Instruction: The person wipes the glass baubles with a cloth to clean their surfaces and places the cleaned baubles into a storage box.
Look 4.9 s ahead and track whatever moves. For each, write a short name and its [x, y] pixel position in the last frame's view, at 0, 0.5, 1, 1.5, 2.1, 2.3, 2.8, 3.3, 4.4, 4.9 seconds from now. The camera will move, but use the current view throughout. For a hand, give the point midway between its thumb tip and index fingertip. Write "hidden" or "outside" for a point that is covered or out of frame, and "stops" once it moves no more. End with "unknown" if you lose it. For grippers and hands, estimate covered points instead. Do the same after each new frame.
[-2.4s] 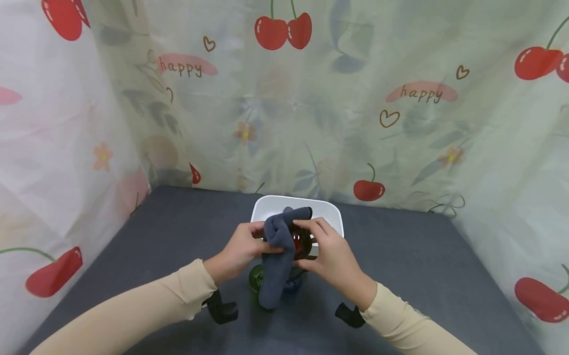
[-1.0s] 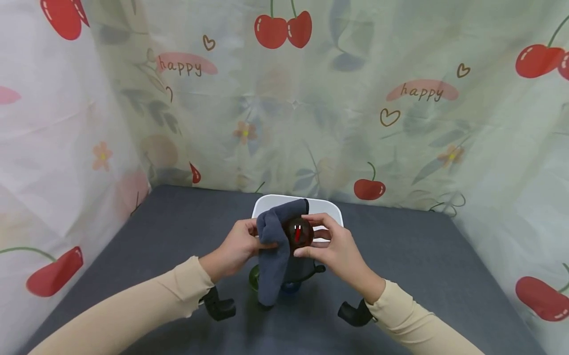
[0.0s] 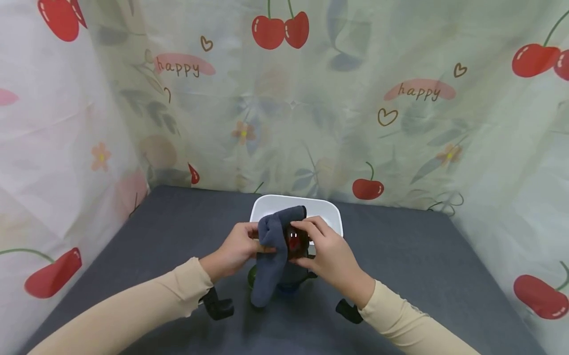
dark gray cleaning cloth: [273, 252] [273, 251] [279, 250] [279, 250] [279, 252] [280, 251] [270, 246] [226, 235] [210, 241] [211, 240]
red glass bauble: [297, 241] [296, 239] [298, 236] [302, 239] [303, 238] [307, 235] [312, 237] [322, 224] [313, 233] [311, 234]
left hand: [279, 239] [279, 238] [284, 234] [283, 238] [285, 238] [286, 237] [268, 234] [219, 228] [204, 231] [205, 231]
right hand: [292, 240] [292, 239] [294, 237] [293, 239] [295, 238] [297, 235] [304, 234] [315, 220] [307, 230] [306, 224]

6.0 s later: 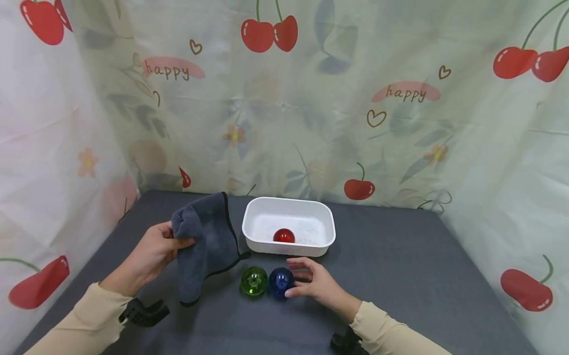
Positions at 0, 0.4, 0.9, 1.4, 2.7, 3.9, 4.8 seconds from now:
dark gray cleaning cloth: [205, 244] [207, 244] [205, 244] [218, 239] [270, 247] [267, 242] [268, 247]
blue glass bauble: [281, 282] [281, 283] [280, 282] [292, 251] [289, 240] [286, 232] [286, 241]
left hand: [201, 233] [203, 234] [201, 233] [215, 231] [275, 231] [273, 231] [273, 236]
right hand: [287, 272] [282, 277] [278, 278] [289, 249] [284, 238] [284, 233] [280, 239]

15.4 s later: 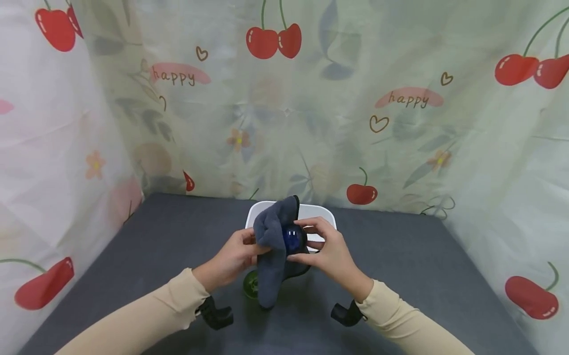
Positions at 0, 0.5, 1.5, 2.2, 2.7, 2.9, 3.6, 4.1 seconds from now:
blue glass bauble: [294, 239] [294, 235] [294, 239] [293, 242] [292, 242] [291, 242] [290, 242] [290, 251]
left hand: [275, 238] [273, 230] [275, 236] [273, 244] [270, 244] [273, 241] [269, 243] [271, 249]
right hand: [292, 239] [291, 235] [287, 240] [289, 242] [288, 242] [287, 242] [287, 241] [288, 250]

